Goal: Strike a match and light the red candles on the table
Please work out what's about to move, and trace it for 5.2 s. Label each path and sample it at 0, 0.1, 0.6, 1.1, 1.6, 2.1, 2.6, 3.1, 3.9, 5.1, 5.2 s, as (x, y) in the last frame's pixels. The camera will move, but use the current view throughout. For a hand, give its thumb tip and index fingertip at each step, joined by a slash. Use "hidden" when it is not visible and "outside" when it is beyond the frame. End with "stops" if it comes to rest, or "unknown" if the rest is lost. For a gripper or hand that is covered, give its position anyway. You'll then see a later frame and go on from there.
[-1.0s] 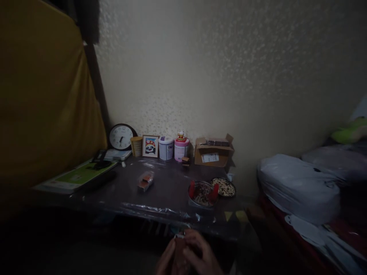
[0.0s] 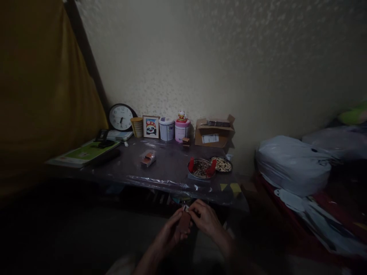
small brown matchbox: (185, 221) (185, 221) (183, 222) (182, 222) (184, 225) (181, 223) (178, 222) (178, 219) (175, 217) (178, 214) (178, 214)
left hand: (181, 213)/(187, 207) (181, 213)/(187, 208) (180, 212)/(186, 207) (180, 213)/(185, 207) (181, 215)/(189, 211) (179, 214)/(187, 206) (177, 211)/(184, 208) (175, 209)/(182, 205) (172, 209)/(176, 205) stops
right hand: (192, 211)/(189, 213) (192, 211)/(189, 214) (191, 211)/(189, 216) (193, 211)/(189, 214) (191, 213)/(183, 215) (194, 201)/(194, 203) (194, 201)/(193, 201) (193, 201)/(193, 204) (176, 230)/(177, 209) (189, 205)/(189, 201) (192, 202)/(191, 200)

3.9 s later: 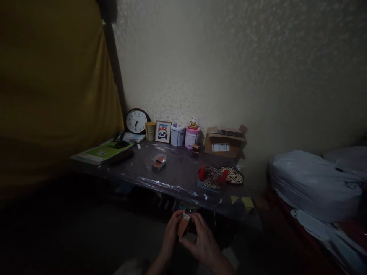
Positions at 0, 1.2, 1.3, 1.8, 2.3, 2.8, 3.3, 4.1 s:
small brown matchbox: (183, 226) (186, 223) (186, 223) (187, 221) (187, 221) (190, 214) (168, 224) (157, 228)
wooden matchstick: hidden hidden hidden hidden hidden (198, 211) (221, 193) (225, 183)
left hand: (181, 217)/(184, 213) (184, 217)/(187, 214) (184, 217)/(187, 214) (184, 218)/(187, 213) (184, 217)/(187, 214) (187, 210)/(191, 208) (166, 220)/(171, 216) (152, 233)/(152, 221)
right hand: (184, 240)/(186, 217) (199, 214)/(198, 211) (202, 211)/(200, 209) (198, 213)/(195, 214) (198, 214)/(195, 215) (208, 214)/(201, 210) (229, 197)/(226, 198) (231, 186)/(227, 186)

